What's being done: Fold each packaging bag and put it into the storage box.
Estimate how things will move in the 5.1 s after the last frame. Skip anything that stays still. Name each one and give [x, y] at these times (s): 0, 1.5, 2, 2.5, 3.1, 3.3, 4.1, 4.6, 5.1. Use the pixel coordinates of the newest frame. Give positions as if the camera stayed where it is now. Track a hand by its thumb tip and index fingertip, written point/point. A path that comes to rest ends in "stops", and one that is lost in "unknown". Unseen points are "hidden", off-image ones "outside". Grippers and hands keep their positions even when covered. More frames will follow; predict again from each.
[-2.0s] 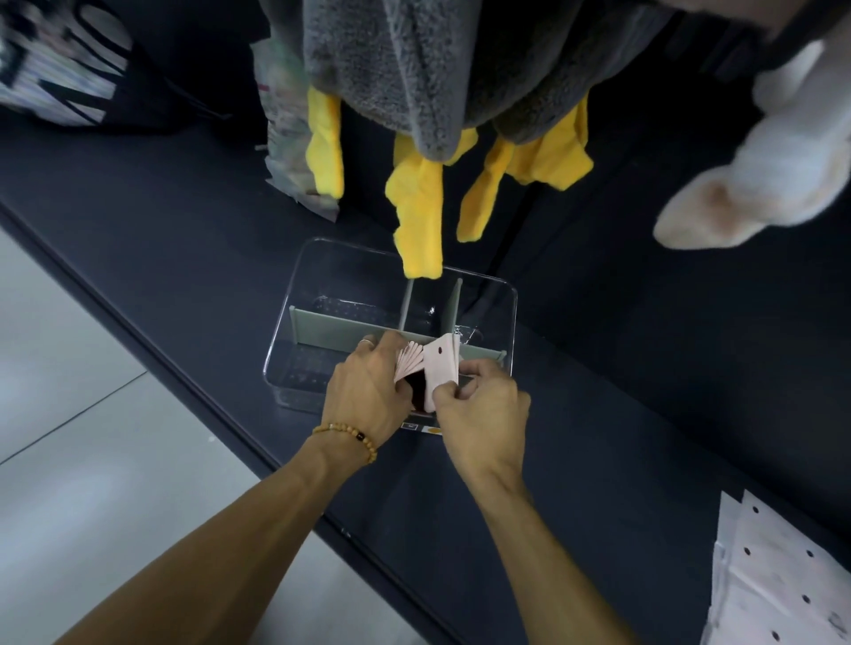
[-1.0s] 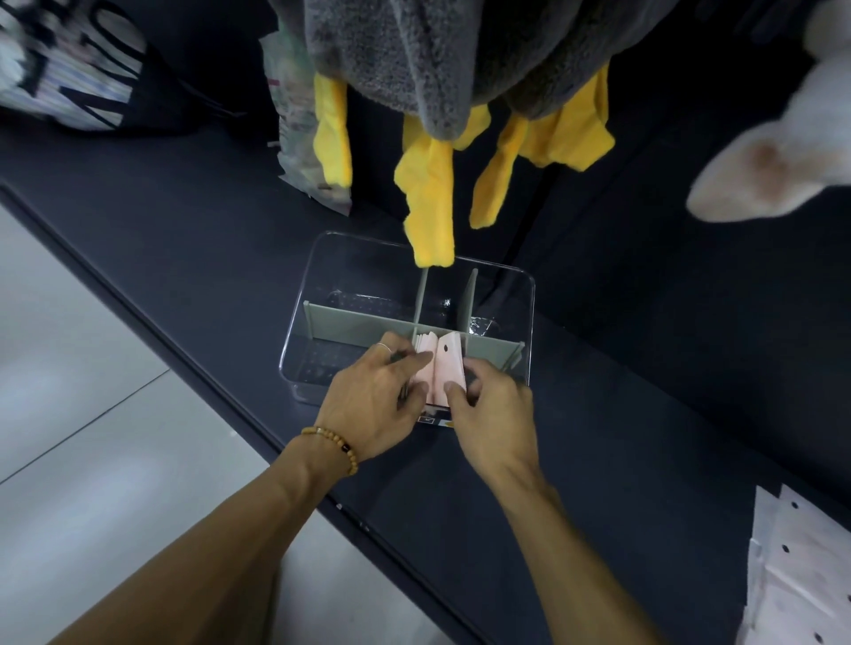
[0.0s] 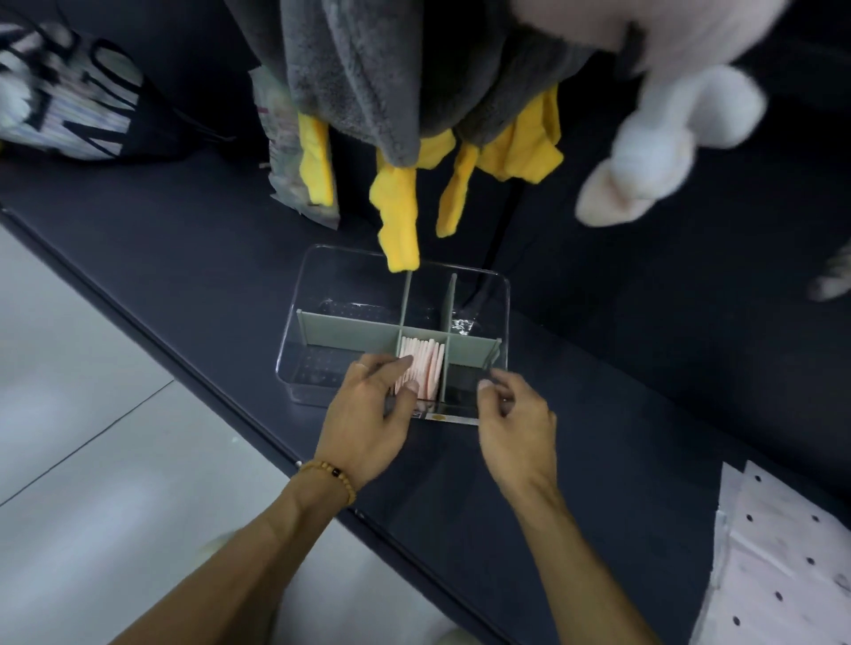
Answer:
pink polka-dot packaging bag: [782, 565] [741, 599] [605, 561] [615, 564] [598, 524] [597, 522] [598, 529] stops
left hand: [407, 380]/[410, 356] [633, 544]/[626, 546] [513, 568]/[537, 532] [518, 522]/[506, 546] [495, 471]/[483, 471] [504, 460]/[488, 459] [488, 493]/[497, 477] [551, 541]/[556, 488] [551, 543]/[559, 507]
right hand: [486, 377]/[487, 365] outside/[767, 595] outside [645, 568]/[658, 569] [657, 572]/[648, 585] [657, 568]/[646, 581] [661, 565]/[654, 578] [649, 564]/[669, 546] [652, 610]/[635, 561]

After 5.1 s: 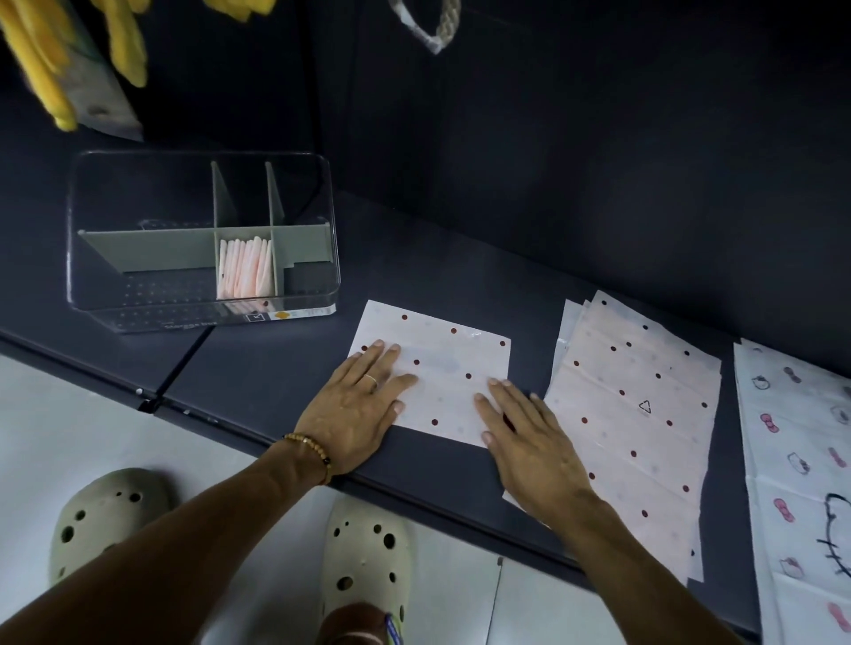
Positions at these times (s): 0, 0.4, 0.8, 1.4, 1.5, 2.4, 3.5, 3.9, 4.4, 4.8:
pink polka-dot packaging bag: [432, 371] [431, 365] [425, 366] [413, 375] [412, 374] [409, 376] [414, 358] [408, 359] [391, 371] [400, 371]
left hand: [397, 397]/[413, 368] [403, 413]/[417, 360] [372, 352]/[367, 365] [355, 342]/[334, 351] [354, 340]/[334, 347] [358, 373]/[373, 331] [358, 386]/[359, 382] [382, 372]/[376, 388] [376, 391]/[369, 353] [388, 377]/[385, 348]
right hand: [488, 426]/[483, 395] [468, 416]/[469, 389] [475, 386]/[475, 392] [484, 358]/[496, 363] [486, 357]/[496, 362] [404, 382]/[408, 340] [393, 407]/[393, 382] [435, 374]/[430, 382] [420, 361]/[422, 366] [432, 348]/[443, 345]

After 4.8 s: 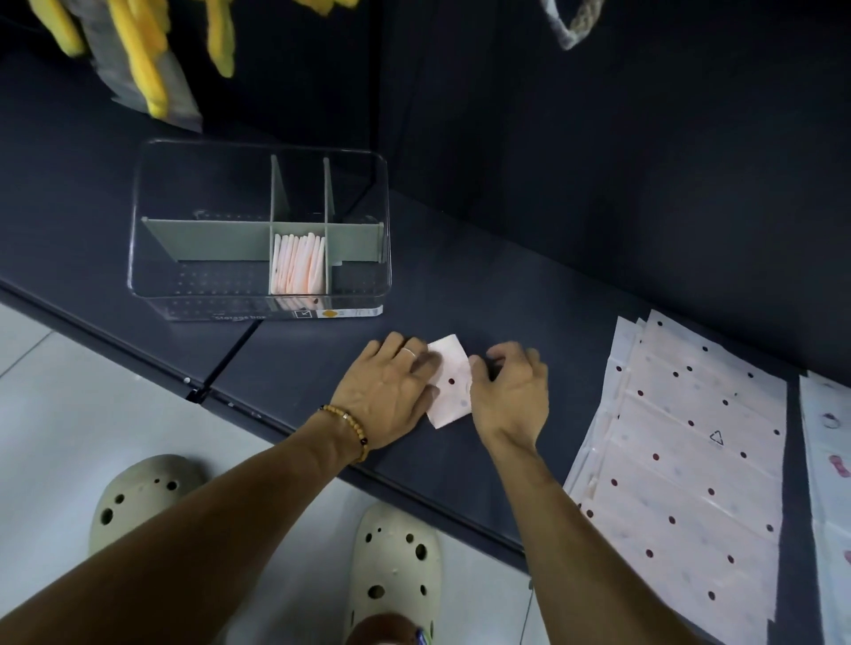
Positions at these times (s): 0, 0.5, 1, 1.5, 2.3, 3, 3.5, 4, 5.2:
clear storage box with dividers: [261, 229] [261, 229] [261, 229] [261, 229] [265, 233] [255, 277] stops
pink polka-dot packaging bag: [448, 380] [458, 392] [443, 393] [450, 399] [362, 274] [282, 238] [296, 232] stops
pink polka-dot packaging bag: [691, 465] [691, 465] [691, 465] [691, 465] [691, 465] [691, 465] [691, 465] [715, 480] [509, 436]
left hand: [433, 385]/[429, 354] [444, 402]/[449, 374] [421, 379]/[441, 340] [444, 367]/[445, 356] [258, 304]/[264, 298] [259, 347]/[267, 344] [385, 354]/[397, 342] [627, 510]/[638, 450] [416, 430]/[419, 439]
right hand: [479, 359]/[489, 356] [467, 413]/[482, 377] [471, 416]/[486, 384] [472, 409]/[483, 372] [374, 277]/[362, 282] [247, 261]/[260, 273] [478, 332]/[475, 325] [683, 576]/[710, 536] [544, 442]/[550, 444]

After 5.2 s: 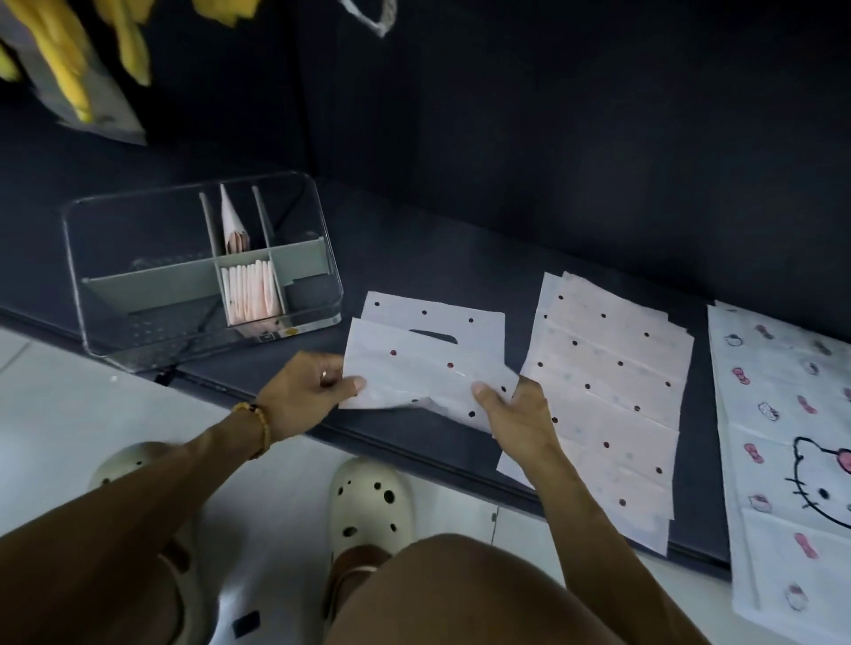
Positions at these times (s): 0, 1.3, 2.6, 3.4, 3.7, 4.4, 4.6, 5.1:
pink polka-dot packaging bag: [428, 366] [398, 359] [397, 355] [402, 364] [403, 361] [406, 362] [404, 363] [388, 379]
left hand: [361, 380]/[365, 388] [356, 380]/[361, 349] [379, 406]/[397, 377] [339, 350]/[328, 359] [348, 348]/[339, 336] [369, 378]/[379, 335] [366, 376]/[378, 332] [358, 447]/[360, 381]
right hand: [477, 380]/[481, 380] [480, 362]/[488, 366] [446, 397]/[455, 387] [468, 362]/[484, 378] [469, 361]/[484, 377] [389, 383]/[391, 336] [445, 389]/[450, 349] [443, 421]/[433, 382]

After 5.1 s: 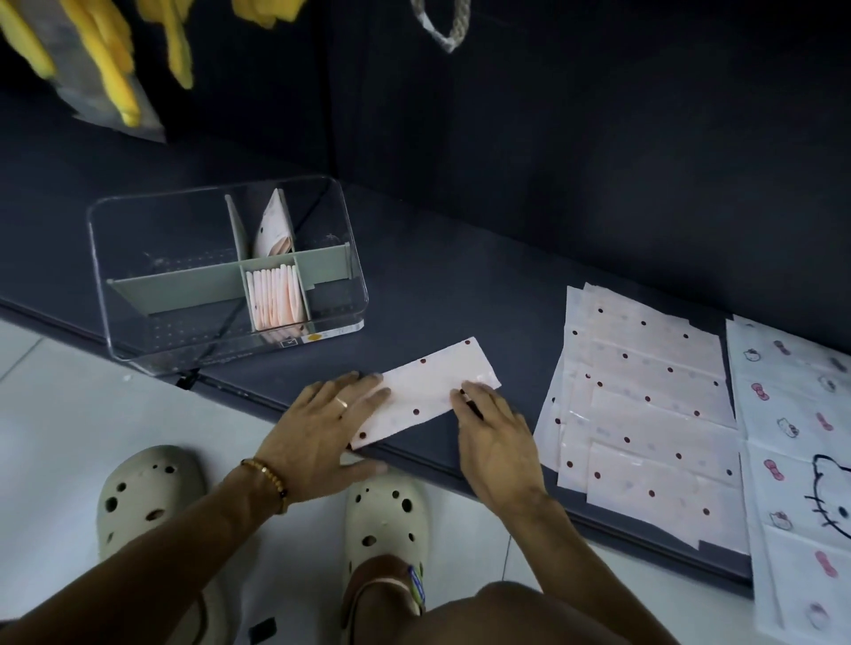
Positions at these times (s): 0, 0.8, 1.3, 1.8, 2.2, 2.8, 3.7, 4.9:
pink polka-dot packaging bag: [274, 226] [274, 226] [274, 226] [274, 226] [274, 226] [274, 226] [274, 226] [229, 221]
pink polka-dot packaging bag: [420, 391] [416, 367] [418, 360] [439, 369] [438, 368] [436, 369] [420, 332] [245, 217]
left hand: [382, 457]/[383, 389] [393, 373]/[381, 393] [397, 350]/[373, 357] [410, 363]/[414, 348] [404, 376]/[409, 355] [410, 355]/[425, 322] [407, 309]/[408, 309] [229, 232]/[226, 226]
right hand: [465, 432]/[455, 391] [439, 378]/[439, 394] [439, 356]/[444, 360] [467, 362]/[474, 349] [456, 397]/[469, 366] [455, 397]/[470, 363] [449, 332]/[443, 358] [237, 229]/[239, 239]

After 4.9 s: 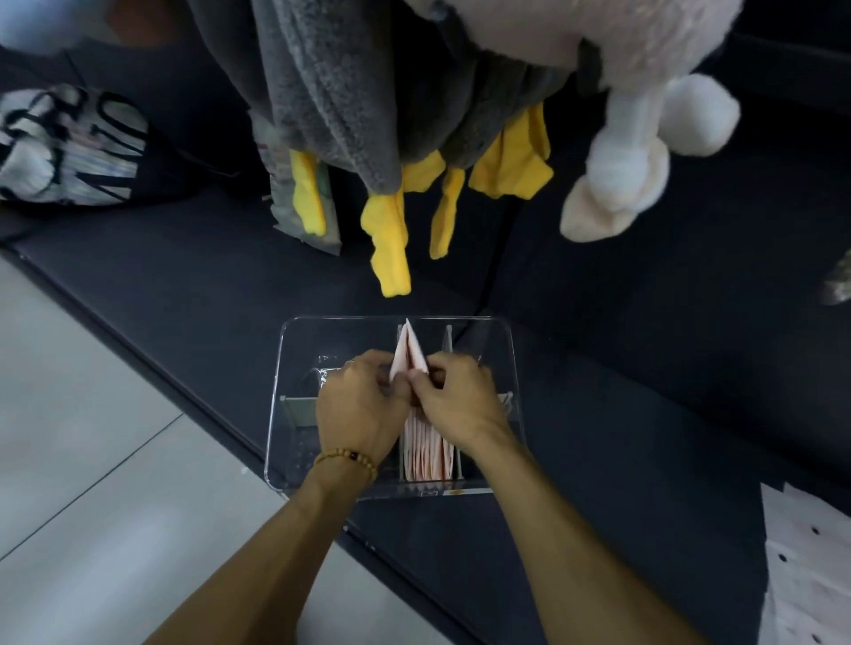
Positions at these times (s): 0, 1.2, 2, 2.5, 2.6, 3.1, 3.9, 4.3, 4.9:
pink polka-dot packaging bag: [400, 354] hidden [421, 367] stops
pink polka-dot packaging bag: [416, 352] hidden [443, 363] stops
pink polka-dot packaging bag: [816, 569] outside [717, 618] [662, 617] [658, 611] [651, 598] [673, 616] [667, 618] [661, 601]
left hand: [402, 367]/[398, 360] outside [585, 590]/[591, 610] [567, 516]/[558, 551] [580, 550]/[548, 553] [544, 531]/[519, 528] [572, 623]/[586, 556] [564, 612]/[585, 553] [570, 624]/[589, 586]
right hand: [411, 367]/[408, 376] outside outside [696, 616]/outside [703, 626]/outside [717, 622]/outside [587, 602]/[590, 543] outside/[677, 621] outside

